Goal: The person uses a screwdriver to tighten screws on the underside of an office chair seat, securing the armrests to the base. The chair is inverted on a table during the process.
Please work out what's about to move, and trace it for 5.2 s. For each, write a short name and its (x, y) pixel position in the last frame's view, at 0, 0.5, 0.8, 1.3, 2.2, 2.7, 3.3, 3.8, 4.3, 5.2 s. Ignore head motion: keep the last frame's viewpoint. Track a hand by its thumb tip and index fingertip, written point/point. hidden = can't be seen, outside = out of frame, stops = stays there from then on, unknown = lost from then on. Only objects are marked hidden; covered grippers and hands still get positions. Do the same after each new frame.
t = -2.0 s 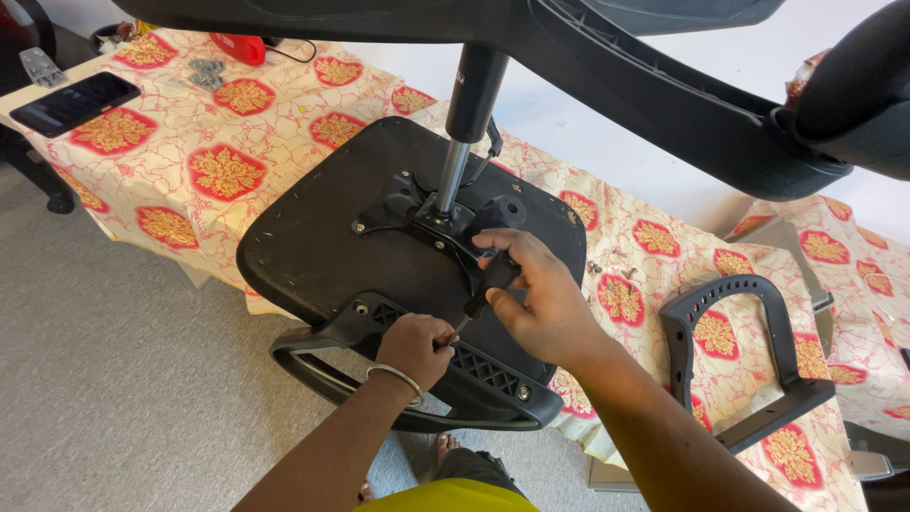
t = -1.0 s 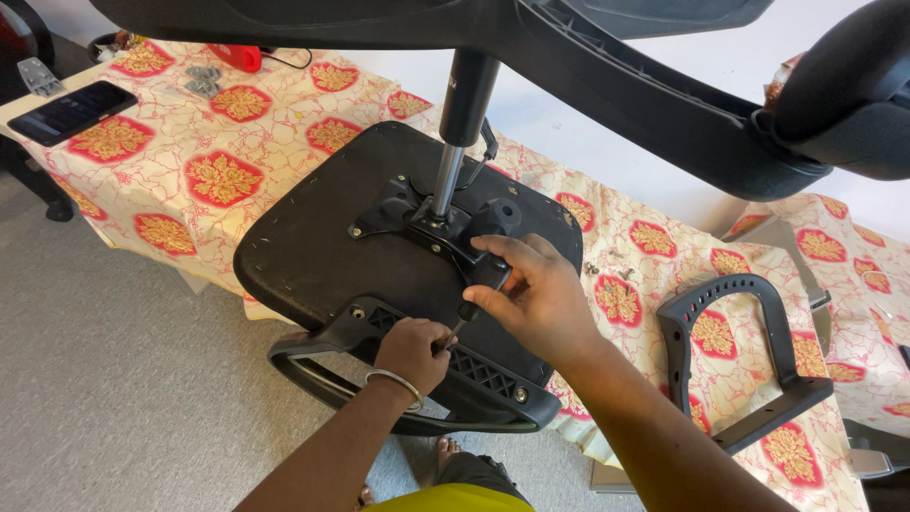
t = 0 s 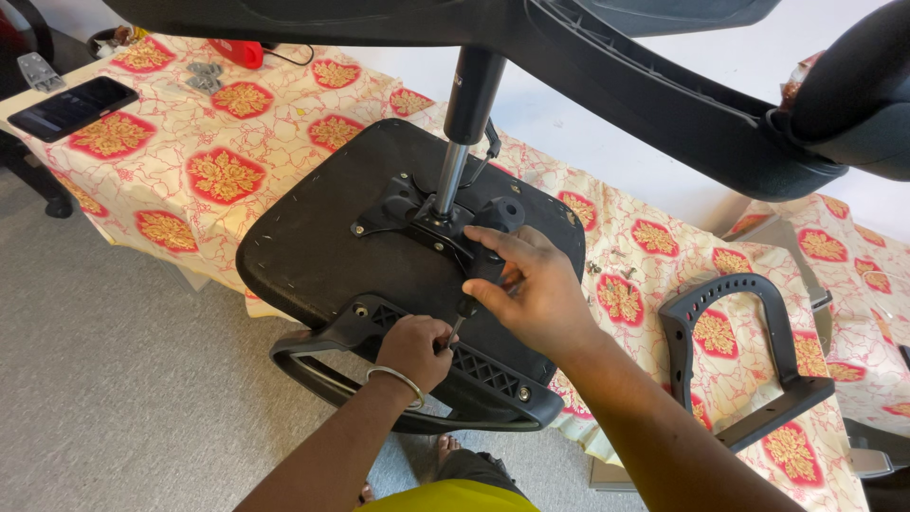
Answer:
right hand: (469, 290)/(469, 232) (459, 291)/(461, 235) (464, 286)/(467, 226) (469, 290)/(459, 218) (455, 285)/(468, 226) (461, 286)/(462, 231) (444, 290)/(464, 239) (456, 295)/(467, 242) (468, 287)/(460, 231) (459, 286)/(470, 230)

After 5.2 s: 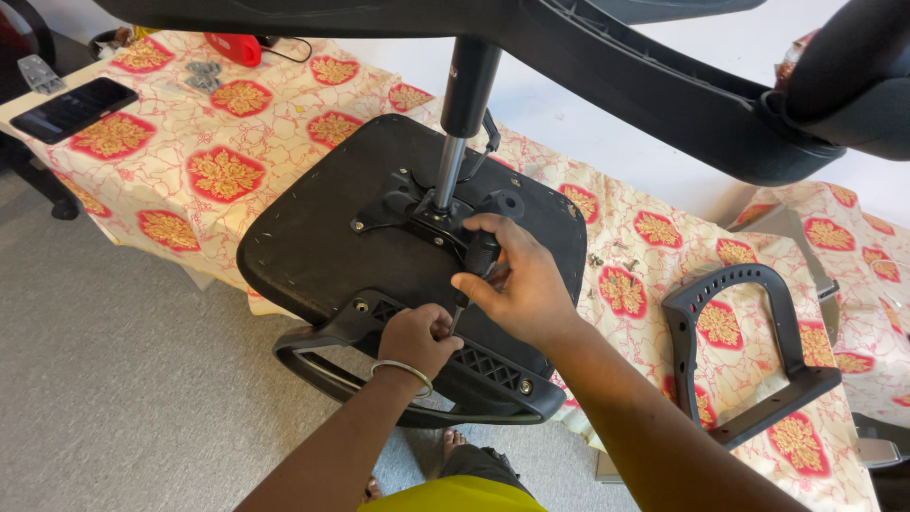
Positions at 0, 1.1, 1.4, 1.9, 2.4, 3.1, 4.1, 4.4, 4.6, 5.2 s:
black-handled screwdriver: (472, 274) (469, 284) (472, 278) (473, 278) (470, 283) (466, 287) (483, 285) (497, 285) (481, 282) (469, 288)
right hand: (459, 281)/(470, 225) (461, 292)/(461, 241) (472, 280)/(466, 224) (462, 284)/(466, 227) (451, 284)/(461, 235) (461, 290)/(456, 234) (477, 286)/(484, 236) (507, 285)/(510, 227) (485, 288)/(487, 223) (455, 292)/(472, 243)

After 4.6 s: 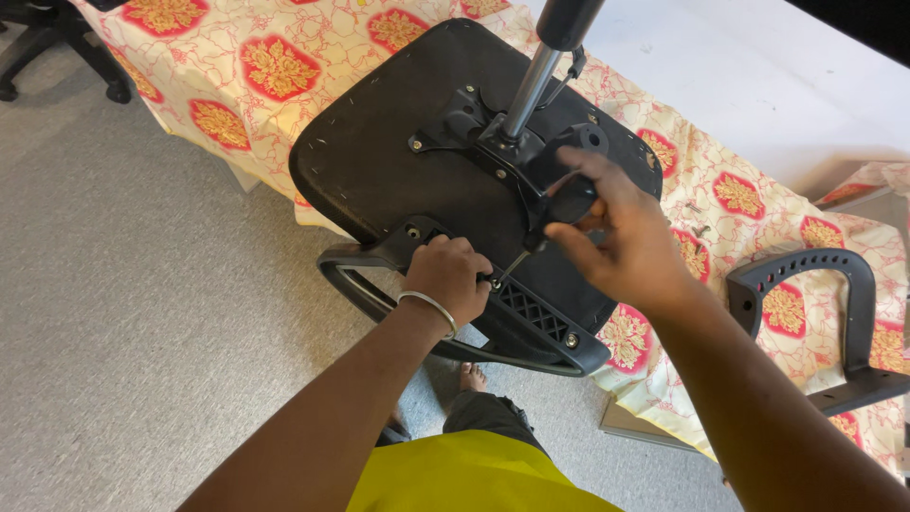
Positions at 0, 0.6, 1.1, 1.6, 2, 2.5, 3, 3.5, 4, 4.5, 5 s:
black-handled screwdriver: (547, 226) (532, 231) (534, 223) (533, 223) (529, 226) (534, 220) (533, 224) (529, 228) (528, 226) (537, 228) (539, 226)
right hand: (551, 233)/(566, 158) (514, 233)/(544, 180) (519, 218)/(549, 167) (538, 228)/(543, 155) (522, 232)/(527, 159) (538, 223)/(537, 158) (532, 231)/(536, 166) (518, 237)/(533, 180) (519, 228)/(539, 175) (519, 226)/(539, 176) (529, 226)/(543, 175)

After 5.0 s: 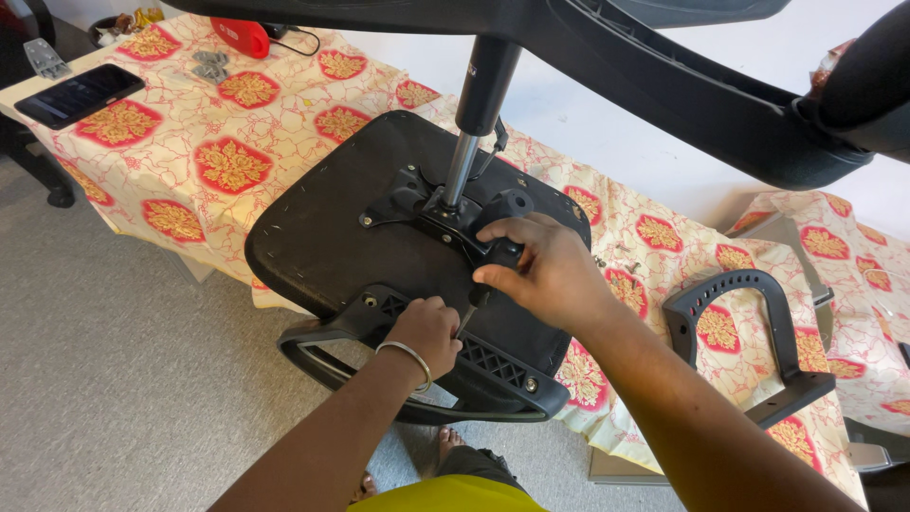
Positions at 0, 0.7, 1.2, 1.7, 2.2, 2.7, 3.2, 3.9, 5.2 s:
right hand: (480, 279)/(486, 234) (477, 277)/(495, 237) (481, 276)/(494, 236) (494, 277)/(486, 221) (487, 281)/(486, 231) (496, 271)/(498, 219) (477, 281)/(492, 244) (478, 271)/(490, 225) (488, 275)/(494, 221)

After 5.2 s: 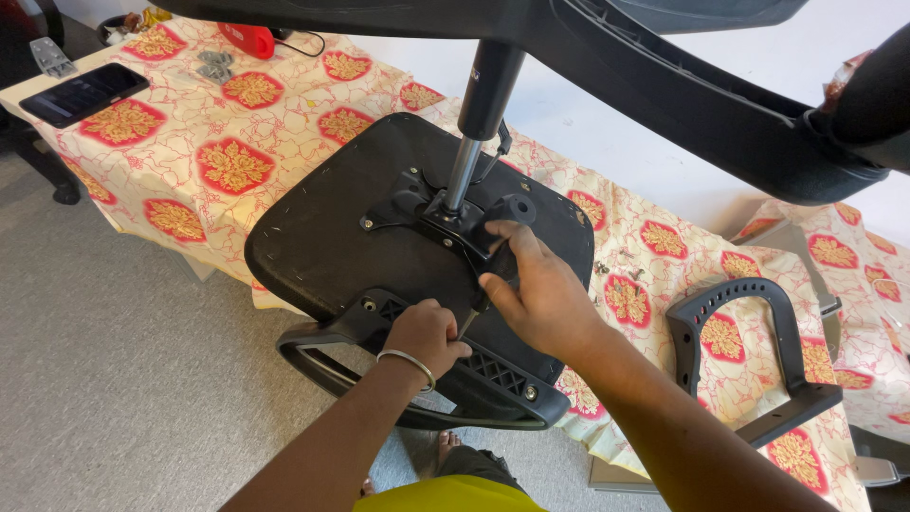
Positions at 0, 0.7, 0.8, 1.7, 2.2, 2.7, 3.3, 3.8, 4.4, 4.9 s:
black-handled screwdriver: (492, 282) (479, 293) (484, 290) (483, 290) (480, 288) (478, 289) (474, 289) (474, 295) (482, 305) (484, 297)
left hand: (466, 353)/(447, 342) (457, 348)/(452, 345) (462, 350)/(451, 340) (471, 338)/(455, 327) (473, 327)/(458, 323) (465, 322)/(461, 323) (472, 335)/(464, 323) (447, 358)/(451, 324) (431, 366)/(444, 324) (433, 366)/(447, 324)
right hand: (487, 285)/(494, 230) (470, 294)/(463, 246) (468, 287)/(477, 243) (466, 293)/(489, 250) (460, 291)/(482, 255) (483, 295)/(453, 255) (458, 288)/(485, 255) (472, 309)/(475, 274) (480, 300)/(472, 282) (479, 297)/(496, 256)

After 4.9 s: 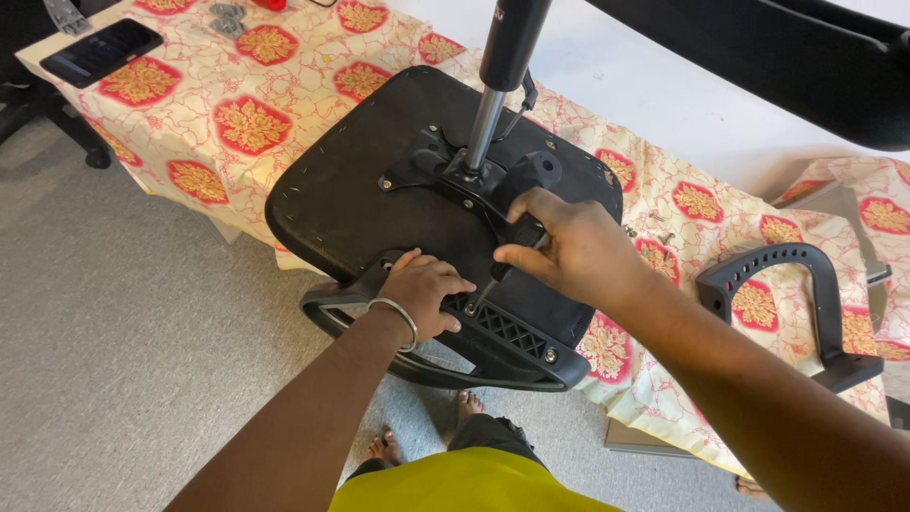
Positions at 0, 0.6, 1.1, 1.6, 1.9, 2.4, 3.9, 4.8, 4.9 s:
left hand: (454, 329)/(469, 289) (456, 330)/(471, 291) (454, 331)/(471, 291) (456, 332)/(470, 293) (455, 333)/(470, 293) (453, 333)/(468, 294) (475, 324)/(473, 293) (485, 313)/(481, 310) (483, 313)/(479, 311)
right hand: (504, 258)/(522, 217) (510, 268)/(500, 231) (519, 245)/(506, 202) (491, 257)/(524, 222) (512, 257)/(495, 217) (494, 258)/(524, 220) (499, 270)/(477, 244) (489, 255)/(521, 234) (497, 258)/(521, 231)

